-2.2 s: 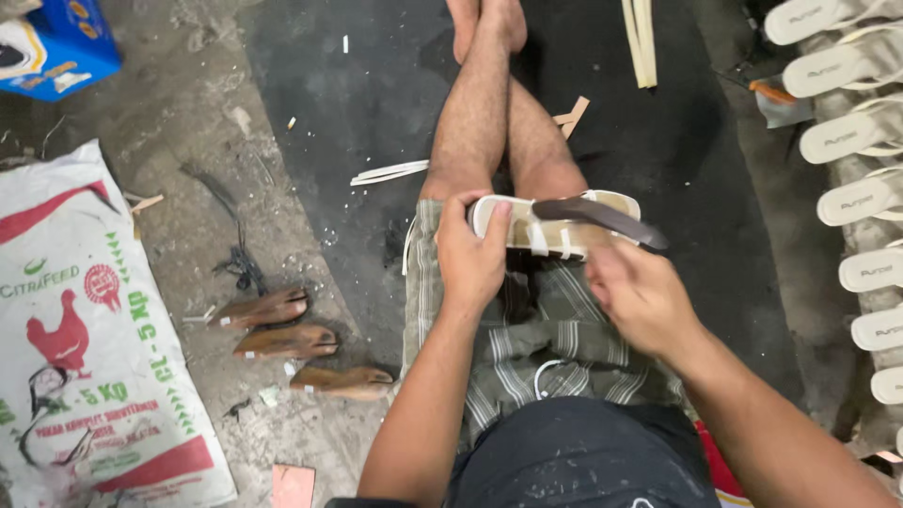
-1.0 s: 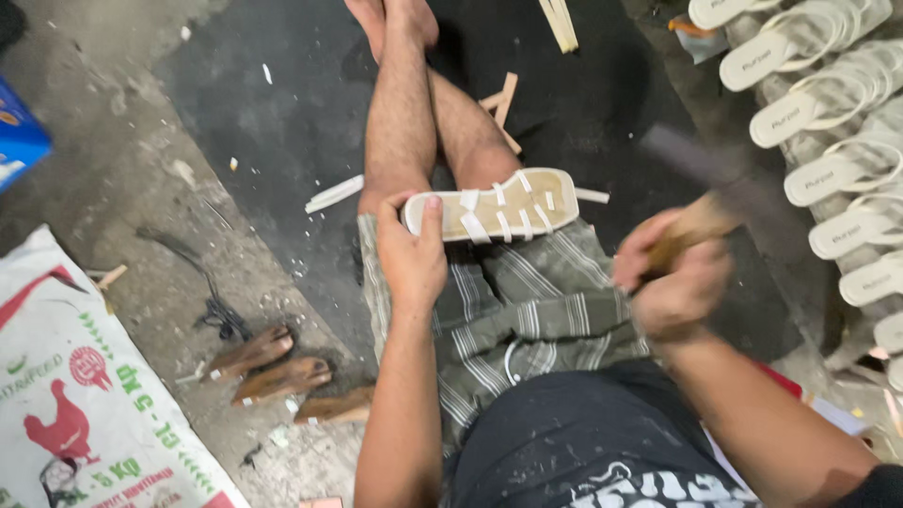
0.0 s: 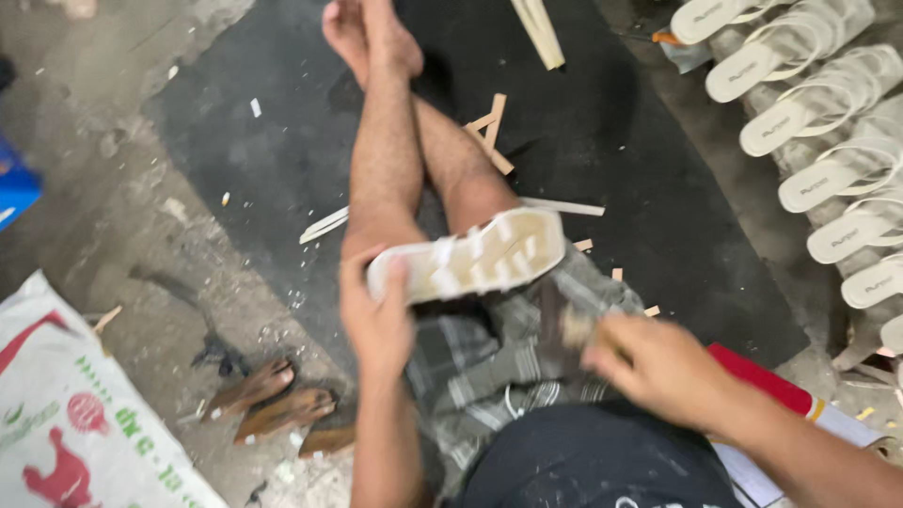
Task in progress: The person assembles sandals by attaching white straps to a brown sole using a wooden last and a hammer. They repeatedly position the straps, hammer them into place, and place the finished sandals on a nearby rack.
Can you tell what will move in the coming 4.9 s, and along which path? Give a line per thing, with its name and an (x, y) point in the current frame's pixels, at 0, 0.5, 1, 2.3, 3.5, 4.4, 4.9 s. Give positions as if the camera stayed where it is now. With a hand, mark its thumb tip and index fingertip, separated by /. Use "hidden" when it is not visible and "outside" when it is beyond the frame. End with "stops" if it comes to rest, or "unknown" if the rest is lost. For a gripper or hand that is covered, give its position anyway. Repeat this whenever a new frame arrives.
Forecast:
cobbler's hammer: (581, 332) (558, 341) stops
wooden shoe last: hidden (342, 185) (325, 192) (407, 334) hidden hidden (450, 402)
white strappy sandal: (468, 260) (405, 251) (407, 260) (453, 334) (439, 297) (486, 294) (450, 319)
peach filler strip: (490, 152) (440, 105) (498, 129) (715, 223) (424, 305) (429, 346) hidden
left hand: (395, 259)/(381, 250) (337, 267)/(325, 259) (348, 269)/(332, 262) (472, 377)/(485, 306) (419, 296)/(369, 277) (366, 330)/(372, 310) (466, 397)/(447, 318)
right hand: (595, 349)/(605, 337) (476, 137)/(478, 130) (533, 149)/(530, 152) (747, 259)/(748, 241) (444, 299)/(474, 269) (620, 321)/(560, 240) (527, 383)/(542, 290)

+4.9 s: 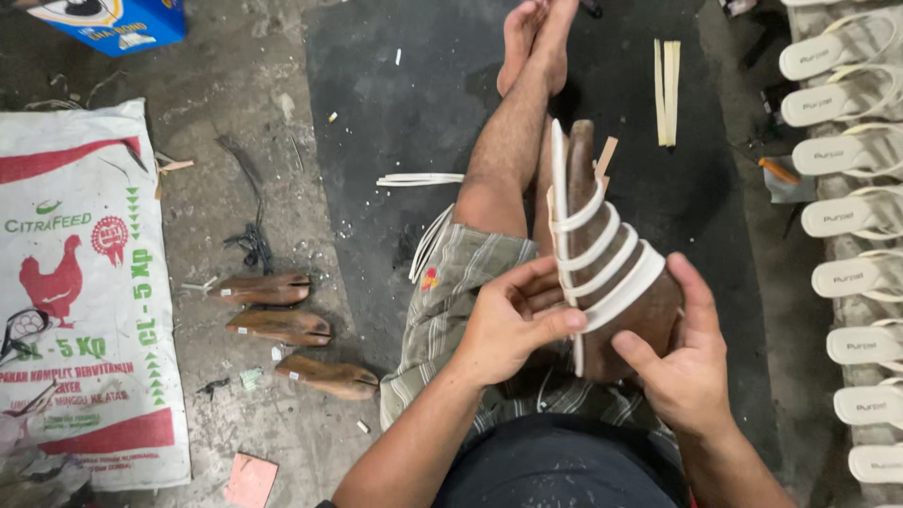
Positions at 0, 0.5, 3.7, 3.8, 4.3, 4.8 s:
wooden shoe last: (621, 275) (593, 309) (603, 306) (603, 306) (555, 326) (536, 289)
white strappy sandal: (578, 254) (552, 278) hidden hidden hidden hidden
white sandal sole with toe strap: hidden hidden outside (673, 196) (447, 230) (514, 275)
left hand: (578, 315)/(569, 256) (542, 307)/(543, 257) (608, 168)/(593, 52) (577, 240)/(613, 136) (403, 212)/(456, 193) (488, 254)/(546, 242)
right hand: (622, 337)/(672, 263) (611, 371)/(638, 296) outside (798, 177)/(809, 149) (586, 351)/(591, 305) (586, 333)/(599, 291)

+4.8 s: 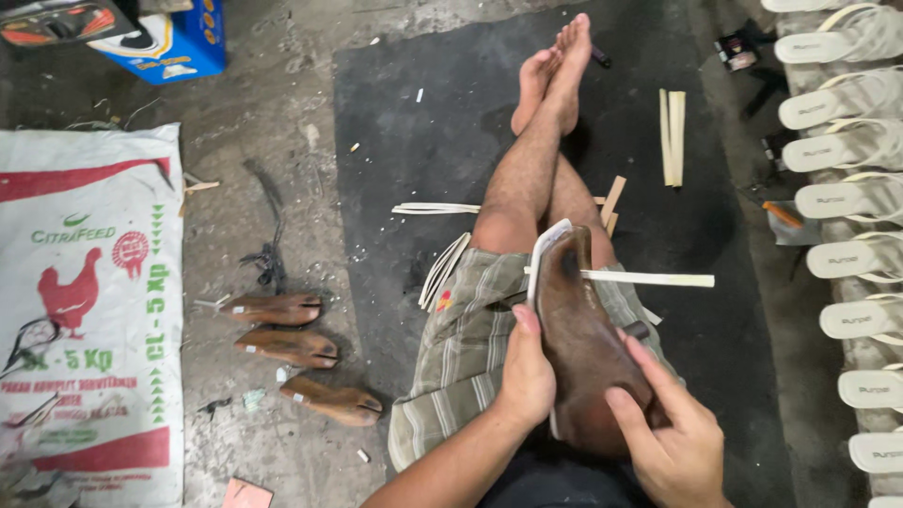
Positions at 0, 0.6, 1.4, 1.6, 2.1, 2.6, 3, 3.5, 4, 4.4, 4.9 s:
wooden shoe last: (586, 346) (629, 422) (618, 425) (625, 423) (625, 432) (588, 417) (567, 412) (582, 426) (652, 372) (669, 308) (549, 285)
white sandal sole with toe strap: (540, 325) (572, 356) (553, 391) (556, 386) (601, 315) (578, 409) (579, 404) (591, 416) (675, 370) (666, 338) (563, 345)
bundle of thin white straps: (444, 271) (444, 271) (444, 271) (444, 271) (444, 271) (444, 271) (444, 271) (444, 271) (444, 271) (452, 245) (443, 215)
left hand: (515, 302)/(572, 291) (543, 354)/(646, 386) (566, 355)/(581, 332) (596, 401)/(581, 340) (640, 392)/(608, 376) (575, 368)/(573, 370) (576, 357)/(575, 355) (587, 377)/(605, 368) (609, 333)/(638, 318) (447, 250)/(430, 235) (435, 219)/(417, 212)
right hand: (619, 390)/(632, 345) (672, 344)/(660, 319) (664, 356)/(657, 327) (667, 357)/(659, 329) (662, 347)/(656, 317) (718, 340)/(712, 325) (725, 337)/(720, 323) (745, 355)/(737, 340) (794, 295)/(765, 317) (755, 264)/(752, 255) (668, 267)/(650, 263)

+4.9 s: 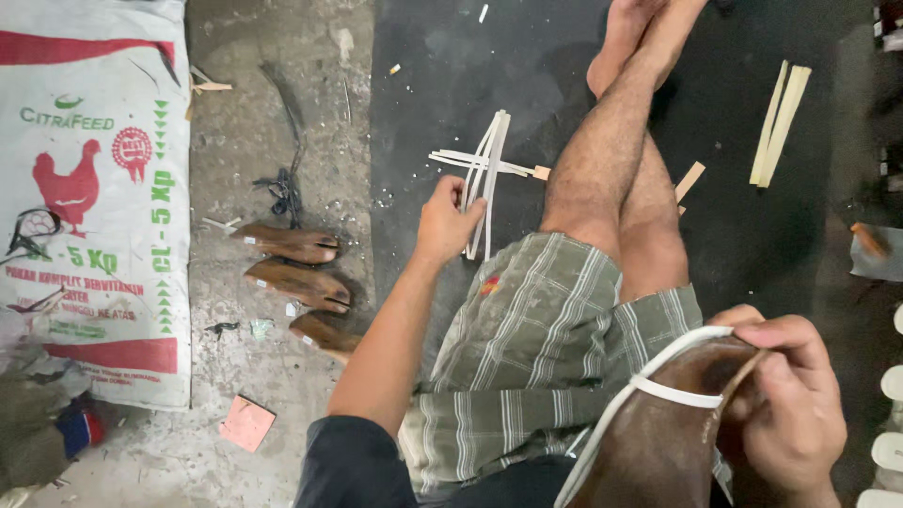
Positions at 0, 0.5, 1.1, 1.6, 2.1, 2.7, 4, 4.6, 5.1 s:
wooden shoe last: (663, 437) (610, 434) (568, 362) (666, 424) (664, 500) (612, 486) outside outside outside
white sandal sole with toe strap: (614, 409) (607, 350) (601, 289) (663, 312) (666, 385) (677, 448) (789, 495) (699, 497) outside
wide white strap: (687, 330) (687, 330) (660, 283) (816, 331) outside outside outside outside outside
bundle of thin white straps: (487, 183) (438, 219) stops
left hand: (482, 201)/(462, 186) (596, 489)/(596, 405) (551, 390)/(546, 348) outside/(637, 384) outside/(610, 443) outside/(598, 438) outside/(637, 488) outside outside
right hand: (772, 363)/(749, 350) (689, 357)/(670, 337) (656, 311)/(670, 301) (795, 374)/(799, 361) outside outside outside/(719, 476) (872, 455)/(818, 449) outside

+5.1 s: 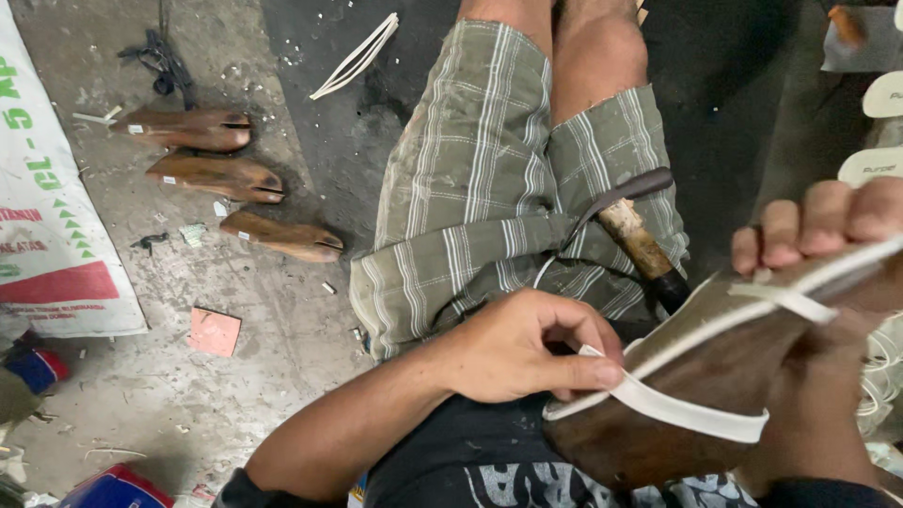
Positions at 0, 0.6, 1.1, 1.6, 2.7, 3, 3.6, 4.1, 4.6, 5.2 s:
wooden shoe last: (713, 381) (714, 352) (738, 207) (575, 260) (621, 317) (606, 308) (586, 318) (522, 324) (509, 350) (579, 331)
white sandal sole with toe strap: (713, 322) (710, 325) (717, 198) (525, 225) (624, 195) (600, 166) (581, 164) (591, 273) (580, 297) (626, 185)
wide white strap: (684, 412) (663, 347) (623, 268) (569, 332) (599, 367) (582, 356) (570, 384) (507, 383) (501, 415) (558, 434)
bundle of thin white straps: (356, 56) (356, 56) (378, 30) (607, 44) outside stops
thin white strap: hidden hidden hidden hidden (833, 140) (740, 286) (627, 279) (522, 294) (513, 340) (556, 328)
left hand: (611, 374)/(599, 377) (548, 139)/(572, 83) (363, 28)/(363, 23) (565, 65)/(557, 13) (665, 323)/(621, 187) (626, 305)/(614, 205) (611, 288)/(588, 216) (489, 279)/(516, 198) (477, 324)/(509, 236) (577, 331)/(559, 220)
right hand: outside/(852, 267) (827, 186)/(808, 186) (770, 95)/(737, 100) (628, 79)/(600, 45) (813, 131)/(807, 115) (776, 282)/(783, 242) (657, 289)/(661, 271) (621, 285)/(604, 274) (617, 325)/(602, 315) (663, 304)/(616, 275)

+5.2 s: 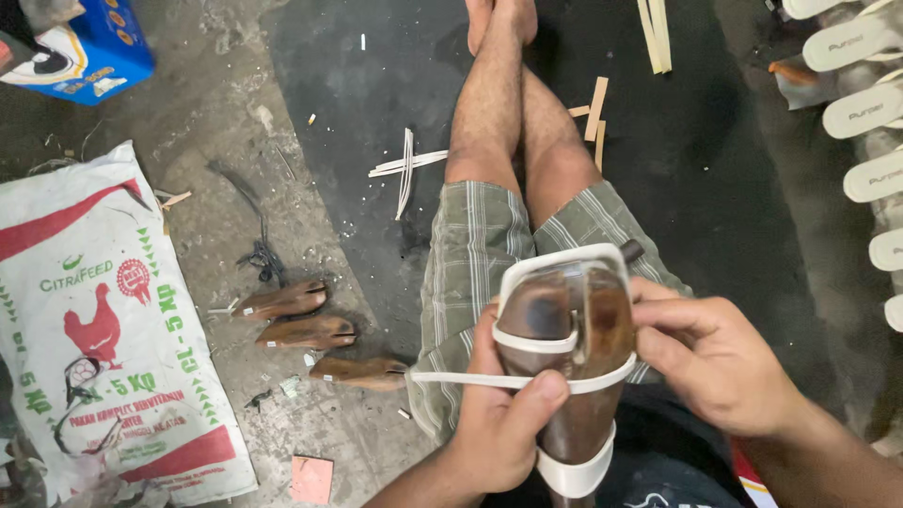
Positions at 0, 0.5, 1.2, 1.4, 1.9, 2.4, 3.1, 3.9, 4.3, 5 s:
wooden shoe last: (569, 381) (640, 372) (686, 380) (727, 420) (774, 282) (678, 250) (604, 368) (655, 368) (639, 336) (589, 352)
white sandal sole with toe strap: (564, 262) (597, 256) (640, 335) (710, 360) (735, 280) (646, 250) (551, 319) (605, 328) (597, 259) (538, 249)
wide white strap: (574, 476) (639, 426) (682, 420) (710, 468) (696, 358) (635, 311) (614, 423) (655, 417) (642, 362) (602, 407)
bundle of thin white straps: (405, 172) (405, 172) (405, 172) (405, 172) (405, 172) (397, 155) (504, 120) (387, 247) stops
thin white strap: (557, 385) (630, 341) (685, 339) (747, 408) (768, 284) (682, 241) (595, 351) (658, 340) (646, 285) (583, 320)
thin white strap: hidden hidden hidden hidden hidden hidden (587, 194) (680, 176) (760, 115) (664, 346)
left hand: (558, 379)/(534, 299) (602, 329)/(592, 274) (614, 317)/(628, 322) (683, 370)/(705, 319) (506, 159)/(510, 140) (403, 174)/(396, 172) (436, 220)/(424, 197) (583, 336)/(542, 272) (650, 326)/(633, 259) (604, 363)/(570, 280)
right hand: (639, 345)/(604, 331) (721, 269)/(639, 236) (773, 209)/(718, 238) (874, 258)/(804, 278) (811, 203)/(795, 186) (728, 126)/(701, 161) (591, 207)/(570, 209) (687, 196)/(658, 195) (793, 138)/(755, 129) (680, 350)/(677, 334)

